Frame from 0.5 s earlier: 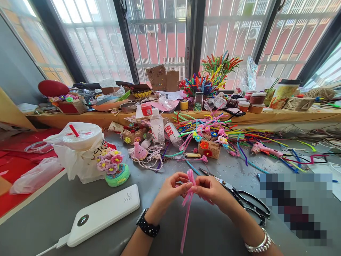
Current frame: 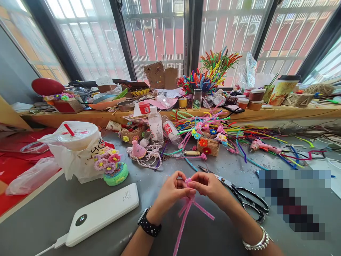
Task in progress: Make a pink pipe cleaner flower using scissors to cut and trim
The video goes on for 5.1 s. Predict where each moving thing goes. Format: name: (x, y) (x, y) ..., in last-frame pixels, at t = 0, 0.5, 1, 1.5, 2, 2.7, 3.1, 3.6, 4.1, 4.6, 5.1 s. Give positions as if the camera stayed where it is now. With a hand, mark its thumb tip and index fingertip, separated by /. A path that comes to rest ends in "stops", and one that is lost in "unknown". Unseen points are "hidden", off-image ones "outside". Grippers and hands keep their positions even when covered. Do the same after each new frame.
pink pipe cleaner flower: (190, 193) (188, 190) (186, 181) (188, 185) (188, 185) (189, 179) (190, 183) (190, 182) (191, 181) (191, 186) (188, 194)
left hand: (197, 191)/(187, 182) (195, 188)/(186, 178) (189, 178)/(181, 171) (187, 175)/(188, 182) (188, 177)/(189, 181) (184, 174)/(184, 172) (184, 173)/(186, 174) (179, 172)/(181, 174) (181, 173)/(181, 176) (182, 172)/(183, 171) (187, 177)/(186, 171)
right hand: (189, 182)/(190, 186) (194, 174)/(196, 180) (192, 178)/(191, 179) (186, 186)/(186, 192) (188, 184)/(190, 195) (190, 178)/(190, 185) (188, 181)/(191, 189) (189, 180)/(192, 189) (190, 180)/(193, 187) (188, 184)/(193, 193) (185, 193)/(191, 201)

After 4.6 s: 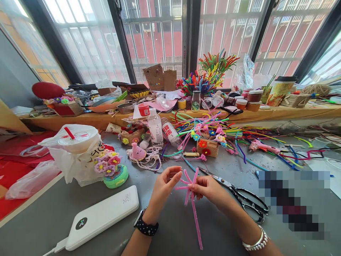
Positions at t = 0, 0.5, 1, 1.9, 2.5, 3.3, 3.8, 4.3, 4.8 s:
pink pipe cleaner flower: (191, 187) (188, 195) (189, 196) (192, 196) (194, 178) (189, 183) (188, 177) (186, 179) (183, 177)
left hand: (181, 173)/(182, 172) (186, 178)/(185, 172) (183, 177)/(184, 172) (184, 178)/(176, 174) (196, 188)/(194, 192) (188, 178)/(187, 181) (188, 180)/(186, 183) (187, 178)/(186, 181) (183, 175)/(182, 177)
right hand: (188, 185)/(193, 194) (184, 195)/(191, 202) (186, 199)/(194, 204) (190, 196)/(196, 203) (193, 176)/(197, 184) (190, 182)/(191, 188) (192, 175)/(189, 180) (192, 179)/(191, 177) (193, 178)/(190, 179)

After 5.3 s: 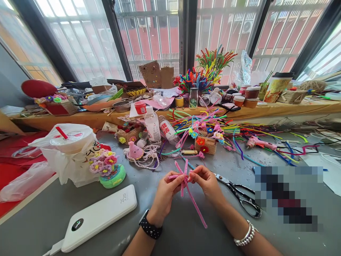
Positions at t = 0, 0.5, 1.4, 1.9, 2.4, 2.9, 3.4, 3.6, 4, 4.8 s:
right hand: (190, 174)/(192, 176) (191, 177)/(186, 172) (191, 180)/(184, 178) (190, 179)/(184, 180) (190, 177)/(187, 179) (189, 178)/(186, 181) (192, 182)/(185, 179) (190, 183)/(183, 179) (189, 182)/(185, 180) (190, 181)/(192, 185)

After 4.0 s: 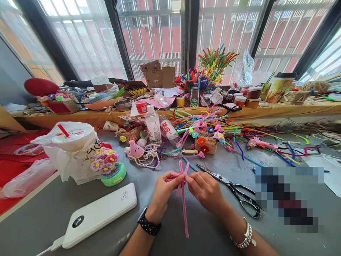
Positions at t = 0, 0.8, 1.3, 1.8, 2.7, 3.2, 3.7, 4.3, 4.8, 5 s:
pink pipe cleaner flower: (183, 176) (185, 180) (184, 175) (184, 181) (184, 176) (187, 180) (187, 170) (181, 173) (186, 177) (186, 177)
left hand: (185, 175)/(184, 178) (187, 179)/(188, 181) (185, 176)/(184, 180) (185, 180)/(188, 182) (184, 174)/(184, 176) (188, 179)/(188, 181) (184, 175)/(188, 170) (183, 173)/(184, 173) (188, 177)/(189, 180) (187, 176)/(187, 179)
right hand: (189, 181)/(185, 179) (190, 180)/(192, 185) (191, 179)/(187, 178) (189, 180)/(192, 186) (186, 177)/(187, 183) (192, 173)/(191, 175) (196, 168)/(194, 167) (189, 173)/(188, 171) (194, 171)/(195, 175) (194, 170)/(193, 175)

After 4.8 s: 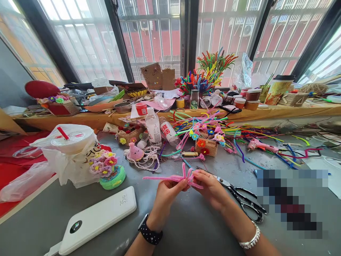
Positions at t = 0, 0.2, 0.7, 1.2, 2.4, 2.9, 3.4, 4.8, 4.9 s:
pink pipe cleaner flower: (186, 180) (187, 180) (178, 175) (184, 178) (189, 181) (188, 179) stops
left hand: (189, 180)/(189, 183) (188, 179)/(188, 183) (177, 173)/(177, 176) (184, 175)/(184, 179) (190, 181)/(193, 185) (187, 179)/(188, 181) (187, 178)/(188, 179) (188, 179)/(186, 182) (187, 179)/(185, 181)
right hand: (194, 174)/(195, 178) (194, 173)/(194, 178) (188, 182)/(185, 177) (188, 182)/(187, 182) (194, 175)/(195, 175) (195, 178)/(190, 176) (194, 182)/(186, 179) (196, 172)/(192, 175) (196, 173)/(192, 170)

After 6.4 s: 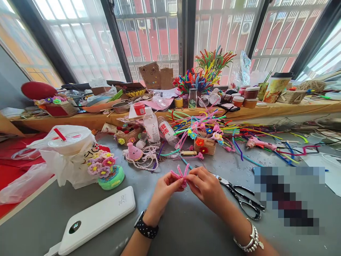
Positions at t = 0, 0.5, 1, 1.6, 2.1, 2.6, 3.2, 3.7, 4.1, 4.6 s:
left hand: (186, 179)/(184, 181) (185, 180)/(186, 181) (183, 178)/(184, 178) (183, 177)/(184, 178) (185, 179)/(185, 181) (183, 177)/(182, 170) (182, 175)/(183, 178) (185, 177)/(185, 179) (185, 177)/(185, 181) (188, 179)/(188, 185)
right hand: (190, 181)/(184, 180) (189, 179)/(187, 182) (188, 175)/(189, 180) (187, 179)/(189, 182) (189, 176)/(191, 180) (192, 172)/(194, 174) (188, 178)/(188, 178) (191, 173)/(192, 175) (192, 172)/(191, 175) (194, 170)/(192, 173)

